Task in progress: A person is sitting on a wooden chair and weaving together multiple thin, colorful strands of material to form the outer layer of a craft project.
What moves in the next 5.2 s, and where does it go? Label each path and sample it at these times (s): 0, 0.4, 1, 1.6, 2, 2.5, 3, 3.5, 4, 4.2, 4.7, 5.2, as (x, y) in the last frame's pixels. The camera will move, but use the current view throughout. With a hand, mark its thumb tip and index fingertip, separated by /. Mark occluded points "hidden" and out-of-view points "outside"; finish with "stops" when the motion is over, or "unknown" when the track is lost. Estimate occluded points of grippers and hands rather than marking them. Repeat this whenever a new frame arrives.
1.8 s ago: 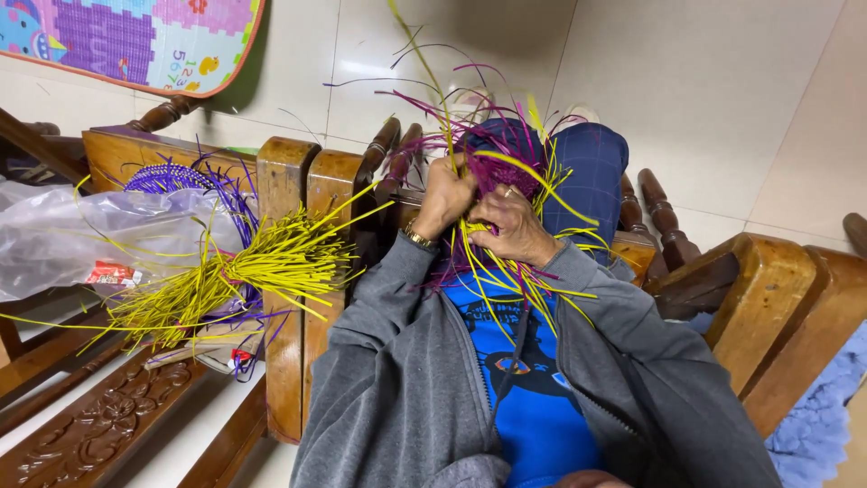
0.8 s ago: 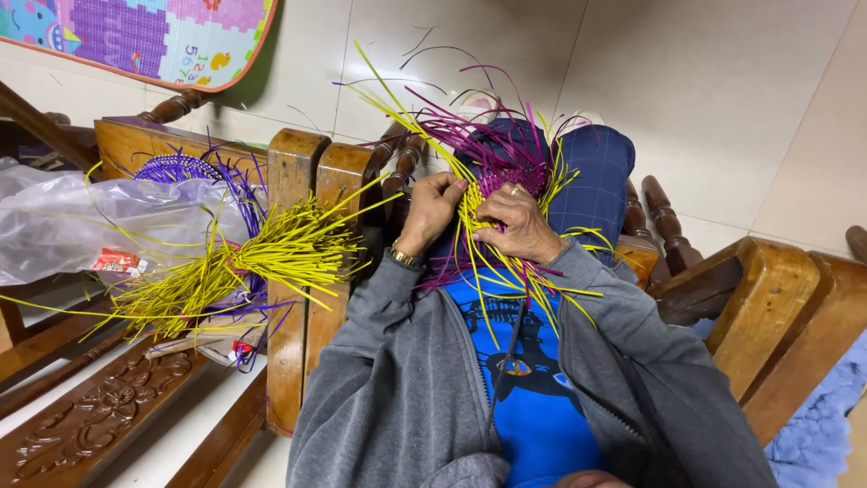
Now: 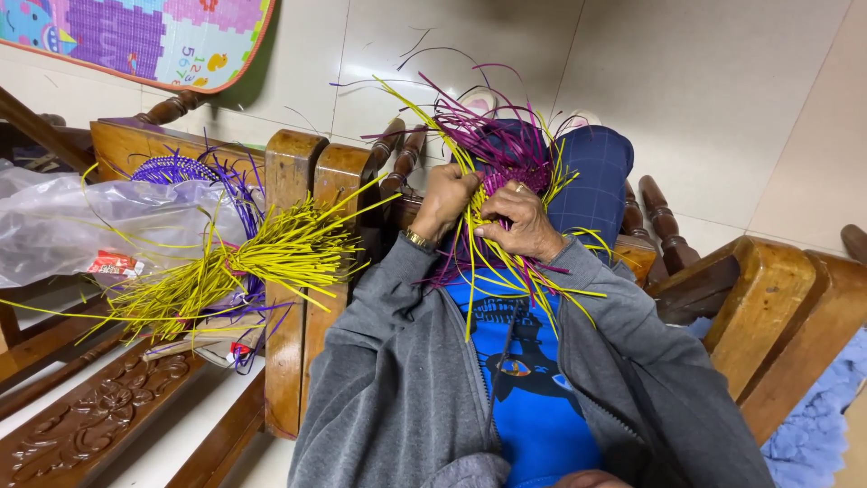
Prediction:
magenta and yellow woven piece: (499, 184) (496, 184) (498, 179) (501, 188) (496, 192) (489, 187) (487, 180) (493, 191) (499, 185) (502, 178) (498, 181) (501, 167)
left hand: (478, 176)/(477, 185) (466, 183)/(470, 188) (476, 179)/(475, 189) (475, 170)/(473, 188) (490, 203)/(485, 194) (490, 205)/(486, 193) (478, 198)/(475, 198) (469, 168)/(470, 196) (477, 205)/(467, 213) (482, 196)/(476, 200) (496, 205)/(487, 192) (513, 218)/(516, 180)
right hand: (471, 227)/(483, 219) (481, 207)/(488, 195) (465, 226)/(482, 199) (491, 224)/(498, 210) (503, 183)/(509, 176) (489, 186)/(499, 177) (478, 188)/(489, 186) (497, 228)/(500, 200) (475, 232)/(485, 216) (482, 249)/(486, 212) (489, 238)/(494, 229) (504, 241)/(506, 206)

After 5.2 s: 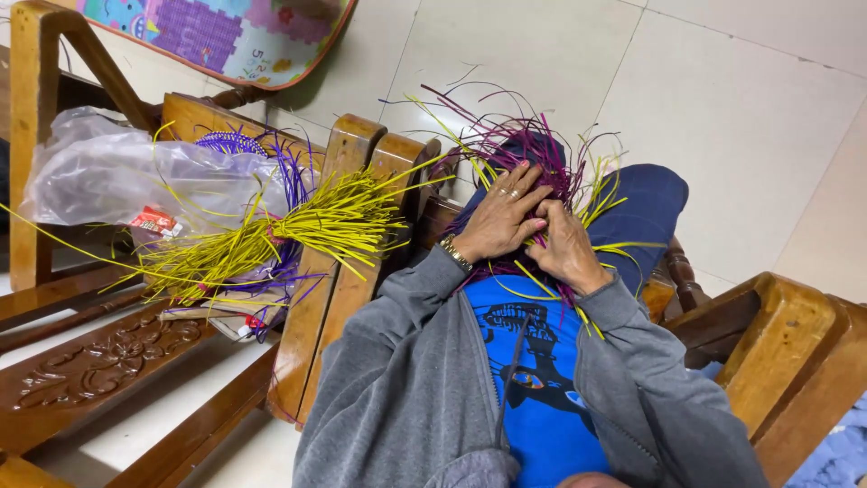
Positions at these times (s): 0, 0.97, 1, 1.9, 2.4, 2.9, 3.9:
magenta and yellow woven piece: (539, 176) (531, 171) (531, 167) (521, 151) (487, 165) (522, 201) (522, 201)
single yellow strand: hidden hidden hidden (388, 187) (400, 218) (476, 254) (592, 302)
left hand: (546, 221)/(552, 187) (531, 231)/(537, 197) (531, 230)/(538, 197) (533, 237)/(522, 221) (527, 235)/(527, 229) (527, 280)/(545, 283) (471, 325)/(473, 339)
right hand: (531, 247)/(539, 213) (555, 228)/(560, 226) (553, 232)/(558, 228) (416, 192)/(413, 181) (434, 208)/(440, 216) (537, 297)/(540, 299) (707, 287)/(711, 291)

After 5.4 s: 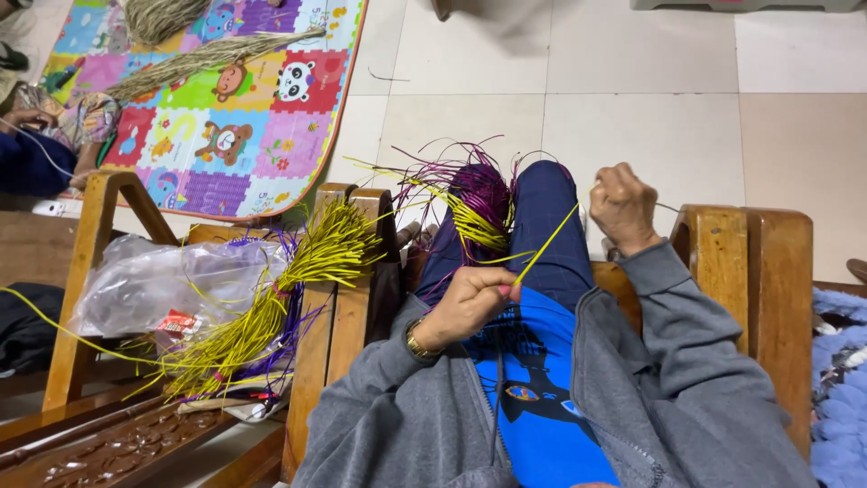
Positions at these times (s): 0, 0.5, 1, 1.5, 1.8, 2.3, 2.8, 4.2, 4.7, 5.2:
single yellow strand: (553, 237) (554, 133) (570, 185) (546, 192) (526, 257) (523, 249) (516, 203) (531, 249) (530, 195) (561, 216)
left hand: (507, 288)/(523, 297) (447, 246)/(460, 251) (491, 263)/(494, 287) (501, 272)/(512, 267) (499, 272)/(509, 269) (497, 279)/(513, 282) (387, 255)/(393, 258) (518, 262)/(521, 269) (390, 242)/(394, 253) (513, 268)/(521, 266)
right hand: (605, 184)/(600, 182) (684, 162)/(671, 161) (667, 161)/(672, 155) (514, 249)/(510, 240) (507, 268)/(499, 269) (535, 240)/(525, 240) (656, 162)/(645, 169) (551, 230)/(544, 227) (674, 171)/(663, 165) (514, 258)/(509, 255)

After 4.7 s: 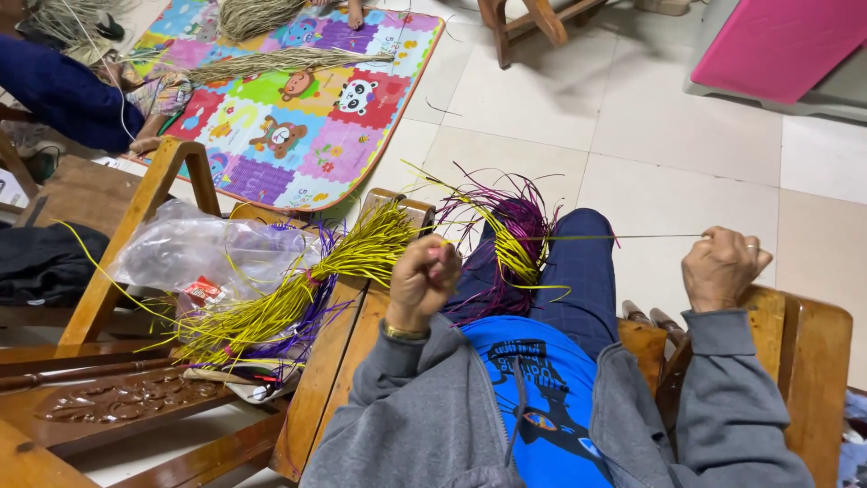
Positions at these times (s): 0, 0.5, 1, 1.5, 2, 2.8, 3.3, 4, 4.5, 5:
single yellow strand: (576, 237) (601, 263) (556, 286) (573, 251) (568, 237) (576, 277) (564, 235) (558, 175) (562, 263) (558, 223)
left hand: (440, 251)/(442, 262) (543, 305)/(551, 305) (535, 309)/(547, 317) (437, 267)/(440, 273) (500, 282)/(509, 285) (513, 298)/(526, 303) (408, 247)/(412, 248) (572, 272)/(577, 264) (502, 238)/(508, 245) (480, 229)/(499, 220)
right hand: (716, 245)/(705, 237) (549, 293)/(545, 289) (582, 280)/(571, 278) (724, 242)/(710, 238) (639, 250)/(641, 234) (611, 269)/(603, 268) (714, 246)/(712, 242) (582, 273)/(578, 271) (602, 262)/(593, 267) (635, 251)/(626, 253)

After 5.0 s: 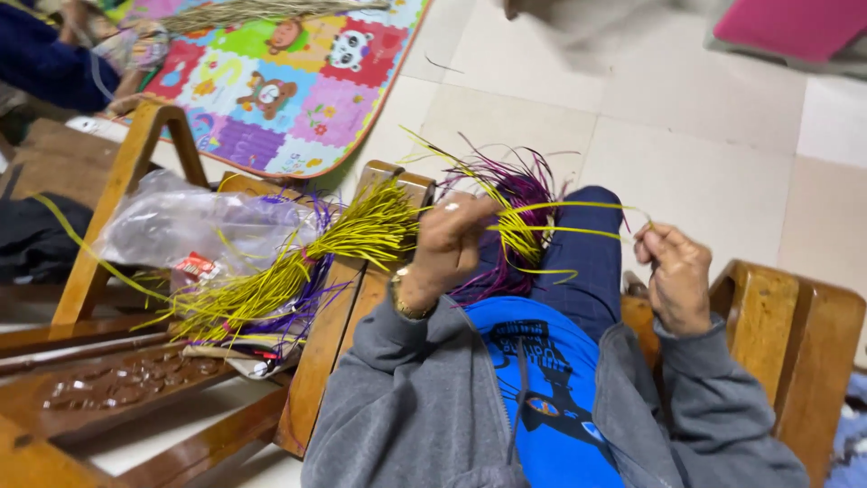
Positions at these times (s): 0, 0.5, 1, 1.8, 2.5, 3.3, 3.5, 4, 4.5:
magenta and yellow woven piece: (520, 217) (536, 199) (520, 226) (498, 232) (507, 226) (507, 234) (497, 241) (509, 214) (505, 231)
single yellow strand: (569, 205) (540, 277) (519, 311) (504, 311) (527, 291) (556, 263) hidden hidden hidden
left hand: (484, 217)/(505, 208) (509, 214)/(512, 209) (502, 221)/(494, 219) (496, 224)/(497, 215) (499, 217)/(501, 211) (491, 226)/(486, 235) (487, 226)/(484, 231) (496, 220)/(485, 232) (504, 217)/(498, 225)
right hand: (649, 232)/(638, 234) (545, 228)/(553, 221) (522, 230)/(530, 223) (496, 240)/(494, 236) (522, 226)/(523, 210) (478, 248)/(479, 256) (484, 211)/(478, 207) (559, 159)/(563, 159) (506, 225)/(507, 227)

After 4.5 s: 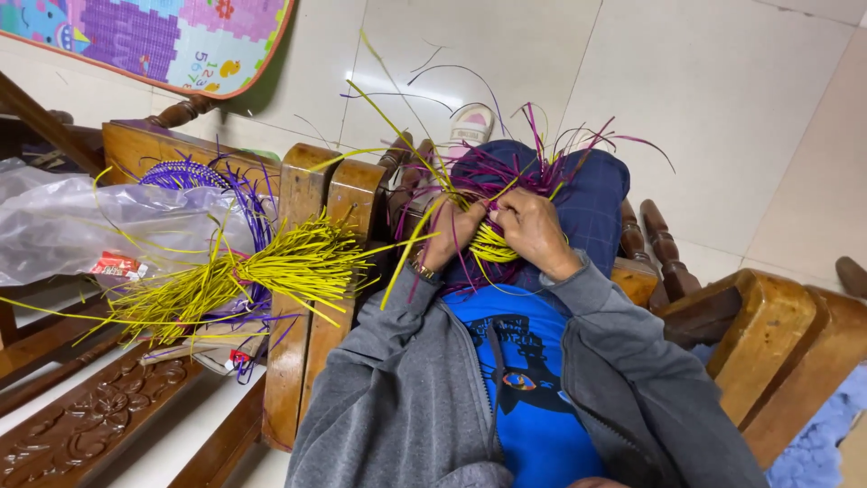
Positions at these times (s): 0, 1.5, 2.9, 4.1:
left hand: (494, 198)/(487, 201) (481, 199)/(481, 205) (484, 197)/(479, 201) (508, 176)/(507, 176)
right hand: (497, 211)/(498, 212) (493, 309)/(496, 303) (510, 207)/(511, 215) (509, 195)/(504, 196)

